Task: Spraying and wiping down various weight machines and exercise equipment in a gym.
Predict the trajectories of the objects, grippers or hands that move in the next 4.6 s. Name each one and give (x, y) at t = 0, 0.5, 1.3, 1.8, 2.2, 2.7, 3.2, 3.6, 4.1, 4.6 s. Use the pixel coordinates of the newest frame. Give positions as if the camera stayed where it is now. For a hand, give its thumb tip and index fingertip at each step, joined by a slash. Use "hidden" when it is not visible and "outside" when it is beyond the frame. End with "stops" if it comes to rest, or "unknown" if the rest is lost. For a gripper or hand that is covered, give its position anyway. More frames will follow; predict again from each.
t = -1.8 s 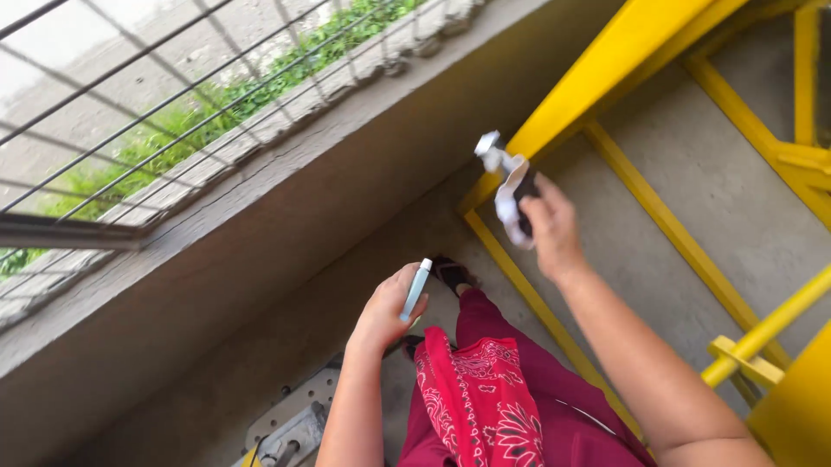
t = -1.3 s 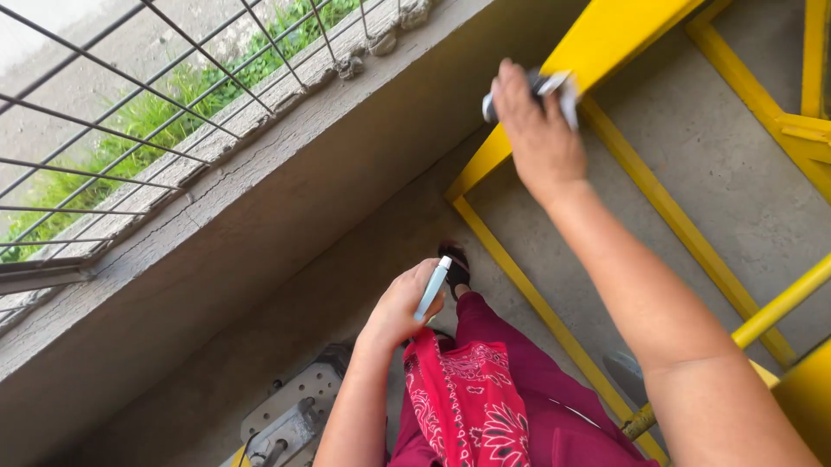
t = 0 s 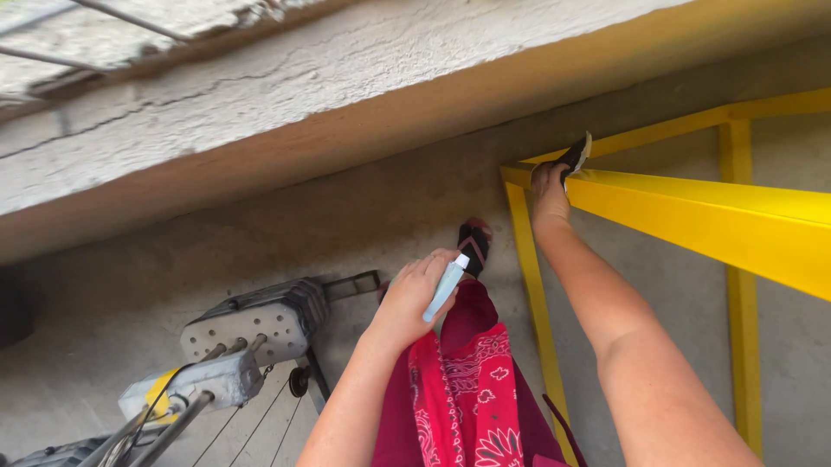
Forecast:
green spray bottle with pale blue trigger head: (443, 291) (449, 262) (492, 416) outside outside outside outside outside outside outside
black and white cleaning cloth: (570, 158) (515, 210) (735, 247) outside outside hidden outside outside outside outside
left hand: (452, 292)/(456, 259) (455, 264)/(461, 239) (505, 430)/(527, 393) outside outside outside outside unknown
right hand: (550, 202)/(540, 171) (517, 218)/(513, 208) outside/(827, 184) outside outside unknown

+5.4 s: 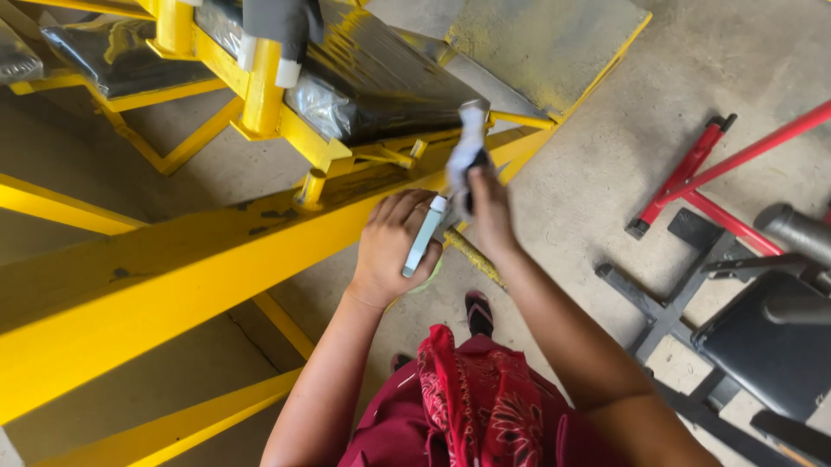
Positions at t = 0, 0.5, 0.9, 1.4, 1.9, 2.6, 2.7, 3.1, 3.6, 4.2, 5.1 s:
green spray bottle with pale blue trigger head: (423, 241) (442, 168) (449, 171) (461, 184) (490, 228) (486, 159) (489, 160) (494, 144) (496, 134) (497, 129) (495, 158)
black and white cleaning cloth: (469, 158) (441, 143) (441, 136) (500, 208) (506, 200) (487, 141) (494, 138) (501, 135) (504, 130) (499, 135) (498, 177)
left hand: (436, 247)/(437, 204) (455, 173)/(446, 124) (461, 175)/(451, 137) (472, 187)/(472, 152) (496, 234)/(493, 219) (495, 160)/(488, 137) (497, 158)/(488, 142) (501, 141)/(499, 130) (502, 132)/(503, 119) (502, 130)/(502, 116) (504, 151)/(496, 137)
right hand: (478, 175)/(462, 166) (443, 172)/(435, 157) (459, 155)/(449, 138) (521, 198)/(496, 194) (538, 200)/(518, 184) (481, 149)/(482, 139) (484, 144)/(489, 136) (492, 144)/(489, 146) (504, 135)/(499, 135) (511, 145)/(504, 142) (506, 180)/(497, 180)

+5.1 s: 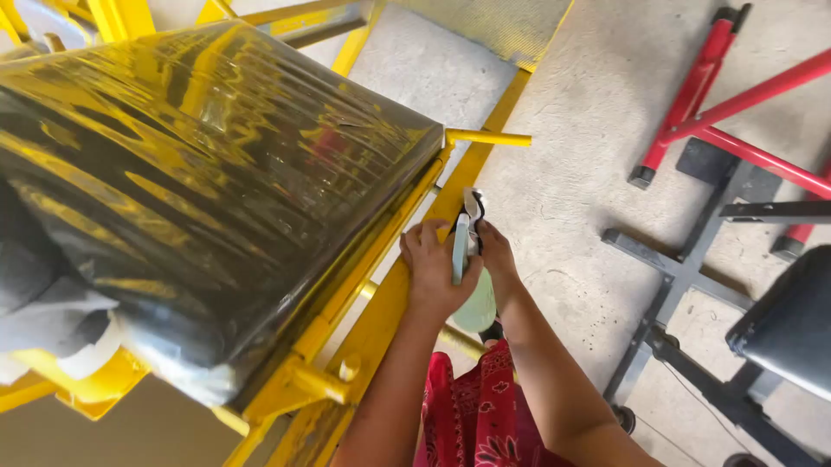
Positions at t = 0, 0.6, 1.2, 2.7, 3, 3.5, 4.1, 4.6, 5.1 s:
green spray bottle with pale blue trigger head: (466, 270) (524, 364) outside outside outside outside outside outside outside
black and white cleaning cloth: (474, 218) (574, 341) outside outside outside outside outside hidden outside
left hand: (476, 258)/(461, 233) (531, 372)/(523, 347) outside outside outside outside outside outside outside
right hand: (485, 222)/(474, 220) (606, 369)/(582, 330) outside outside outside outside outside unknown

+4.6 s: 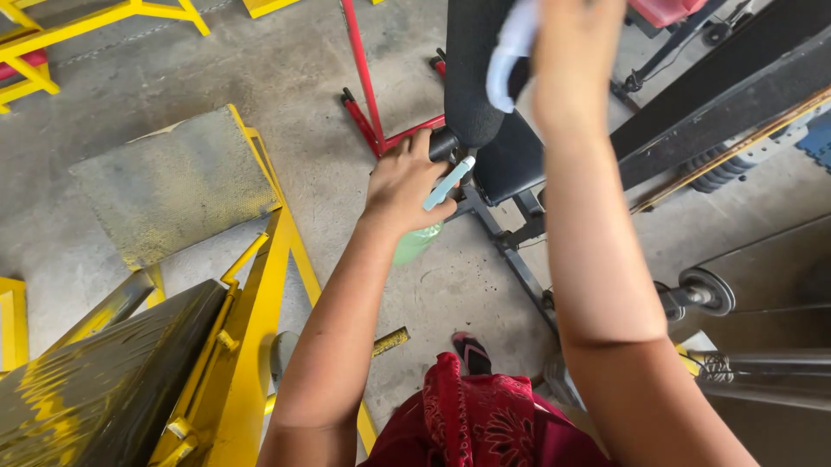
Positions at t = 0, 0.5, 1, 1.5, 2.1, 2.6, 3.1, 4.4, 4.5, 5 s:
green spray bottle with pale blue trigger head: (435, 202) (435, 198) (442, 214) (379, 303) (356, 356) (305, 418) outside (237, 415) (244, 413) (242, 406)
black and white cleaning cloth: (513, 54) (490, 123) (527, 128) (437, 128) (334, 328) (285, 359) (155, 425) (201, 386) (205, 386) (208, 380)
left hand: (446, 204)/(443, 186) (442, 207)/(437, 183) (438, 224)/(430, 203) (391, 296)/(387, 278) (366, 347)/(342, 328) (321, 413)/(295, 401) outside (249, 403)/(173, 413) (251, 399)/(171, 415) (258, 394)/(174, 412)
right hand: outside (456, 130)/(516, 89) (507, 141)/(536, 120) (357, 163)/(402, 173) (325, 301)/(308, 315) (268, 334)/(263, 345) outside/(172, 462) (229, 415)/(187, 403) (229, 412)/(193, 396) (234, 373)/(221, 379)

